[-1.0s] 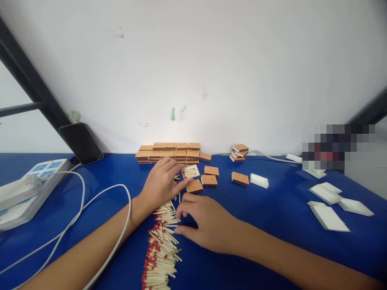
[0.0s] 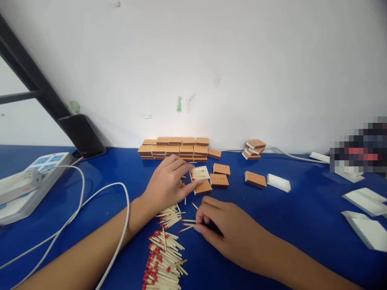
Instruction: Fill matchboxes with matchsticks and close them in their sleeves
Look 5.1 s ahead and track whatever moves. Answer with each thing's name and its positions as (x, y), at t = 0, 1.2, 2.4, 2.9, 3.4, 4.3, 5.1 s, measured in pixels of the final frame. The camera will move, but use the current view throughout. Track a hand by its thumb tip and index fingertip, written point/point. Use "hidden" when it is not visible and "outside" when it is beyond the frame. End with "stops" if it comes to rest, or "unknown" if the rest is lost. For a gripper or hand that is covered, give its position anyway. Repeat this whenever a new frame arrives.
white matchbox tray: (200, 173) (206, 181) (200, 171) (206, 180) (200, 174) (210, 184) (202, 173)
few red-tipped matchsticks: (189, 225) (206, 178) hidden hidden hidden hidden hidden
few red-tipped matchsticks: hidden (190, 220) (192, 222) (206, 180) hidden hidden hidden
single matchstick: hidden hidden hidden hidden (218, 217) (210, 181) hidden
left hand: (200, 182)/(196, 170) (208, 191)/(204, 176) (202, 180)/(197, 167) (209, 193)/(205, 175) (203, 181)/(196, 168) (213, 198)/(208, 177) (206, 183)/(199, 168)
right hand: (201, 223)/(202, 229) (218, 180)/(214, 183) (198, 218)/(201, 223) (218, 179)/(218, 182) (212, 193)/(212, 195) (218, 176)/(215, 176) (206, 207)/(204, 211)

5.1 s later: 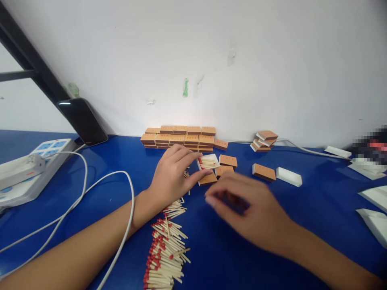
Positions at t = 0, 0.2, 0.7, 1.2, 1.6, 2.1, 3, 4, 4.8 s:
white matchbox tray: (209, 162) (209, 162) (211, 166) (210, 165) (203, 156) (205, 158) (214, 169) (212, 167) (213, 165)
few red-tipped matchsticks: hidden hidden (184, 240) (194, 219) (210, 197) (209, 195) (218, 165) hidden hidden
left hand: (212, 173)/(205, 157) (212, 174)/(207, 158) (212, 176)/(207, 160) (212, 175)/(207, 159) (204, 164)/(199, 153) (207, 167)/(201, 155) (216, 182)/(210, 164) (215, 179)/(209, 163) (215, 178)/(209, 160)
right hand: (212, 197)/(209, 201) (191, 248)/(179, 234) (197, 231)/(196, 240) (201, 212)/(206, 217) (218, 199)/(223, 198) (218, 194)/(219, 198) (231, 168)/(232, 173) (220, 183)/(216, 184) (186, 236)/(191, 238)

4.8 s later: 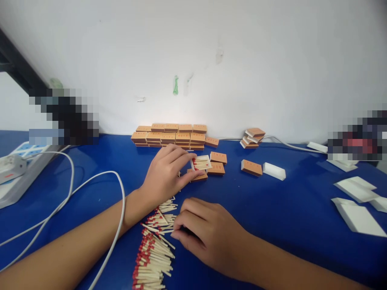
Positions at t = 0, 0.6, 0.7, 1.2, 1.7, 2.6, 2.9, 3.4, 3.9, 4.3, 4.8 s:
white matchbox tray: (201, 163) (198, 161) (196, 157) (207, 170) (199, 160) (198, 159) (200, 161) (200, 162) (198, 159) stops
few red-tipped matchsticks: hidden (178, 212) (187, 193) (206, 168) hidden hidden hidden hidden hidden hidden hidden
few red-tipped matchsticks: hidden hidden hidden hidden hidden (175, 217) (176, 215) (203, 163) hidden hidden hidden
left hand: (203, 175)/(198, 158) (201, 171)/(195, 155) (198, 167)/(193, 153) (209, 184)/(205, 163) (202, 171)/(196, 155) (203, 169)/(195, 154) (203, 171)/(196, 156) (203, 175)/(197, 157) (201, 170)/(195, 155) (200, 164)/(192, 151) (200, 166)/(192, 152)
right hand: (176, 232)/(180, 234) (185, 208)/(191, 210) (195, 192)/(198, 194) (214, 166)/(215, 167) (181, 220)/(180, 212) (185, 214)/(187, 220) (185, 210)/(189, 219) (214, 164)/(214, 167) (204, 183)/(200, 184) (174, 220)/(178, 223) (183, 215)/(187, 220)

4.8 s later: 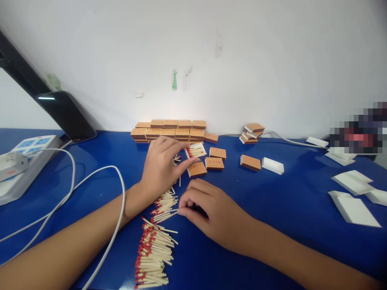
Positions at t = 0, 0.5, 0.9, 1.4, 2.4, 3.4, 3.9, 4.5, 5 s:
white matchbox tray: (196, 151) (197, 149) (194, 149) (200, 157) (195, 145) (194, 150) (203, 160) (204, 160) (198, 153)
few red-tipped matchsticks: (171, 212) (169, 216) (188, 186) (202, 156) hidden hidden hidden hidden hidden
few red-tipped matchsticks: hidden hidden hidden hidden (166, 208) (192, 181) (204, 156) hidden hidden
left hand: (199, 159)/(191, 146) (197, 158)/(192, 146) (195, 157)/(189, 145) (204, 169)/(197, 152) (198, 155)/(191, 142) (198, 159)/(190, 146) (205, 171)/(199, 153) (207, 173)/(201, 154) (201, 161)/(194, 147)
right hand: (183, 207)/(186, 212) (176, 213)/(181, 216) (198, 181)/(200, 186) (214, 155)/(216, 160) (172, 207)/(176, 210) (201, 177)/(204, 184) (216, 156)/(214, 160) (213, 159)/(212, 159) (203, 197)/(207, 191)

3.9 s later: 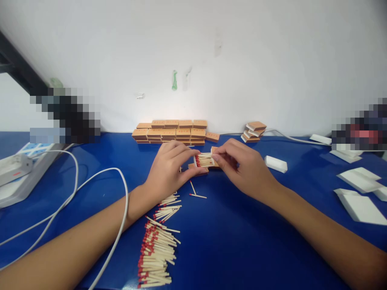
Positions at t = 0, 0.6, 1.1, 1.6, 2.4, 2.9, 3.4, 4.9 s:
white matchbox tray: (204, 160) (205, 161) (199, 154) (200, 153) (199, 153) (208, 162) (200, 156) (198, 153)
single matchstick: (198, 196) (198, 196) (197, 196) (193, 187) (194, 185) (208, 159) hidden hidden
left hand: (207, 172)/(200, 154) (208, 173)/(202, 155) (202, 162)/(195, 148) (203, 163)/(197, 149) (201, 161)/(195, 148) (210, 175)/(205, 156) (203, 163)/(198, 148) (203, 161)/(195, 147)
right hand: (217, 157)/(215, 160) (215, 159)/(213, 159) (205, 197)/(209, 192) (202, 190)/(206, 195) (202, 182)/(205, 186) (215, 159)/(215, 162) (213, 163)/(209, 161) (197, 195)/(199, 199)

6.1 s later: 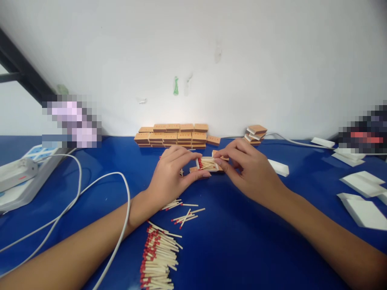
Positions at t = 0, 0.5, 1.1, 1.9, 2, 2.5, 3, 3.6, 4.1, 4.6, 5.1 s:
white matchbox tray: (207, 164) (209, 167) (210, 168) (208, 164) (207, 162) (202, 157) (204, 158) (204, 157) (204, 166) (199, 177) hidden
orange matchbox sleeve: (257, 129) (257, 129) (257, 129) (261, 128) (262, 126) (236, 168) (230, 160) (224, 157) (215, 165) (213, 172) (146, 117)
left hand: (210, 174)/(204, 157) (214, 181)/(208, 162) (213, 182)/(208, 162) (211, 174)/(204, 157) (210, 173)/(203, 156) (205, 166)/(198, 153) (206, 167)/(200, 153) (206, 166)/(200, 153) (213, 178)/(206, 156) (217, 199)/(204, 169) (146, 119)/(143, 118)
right hand: (220, 158)/(216, 159) (213, 168)/(213, 170) (212, 168)/(212, 166) (255, 130)/(269, 126) (257, 129)/(271, 123) (232, 175)/(236, 160) (232, 170)/(231, 157) (225, 166)/(225, 153) (217, 177)/(213, 161) (216, 186)/(207, 166) (224, 157)/(215, 148)

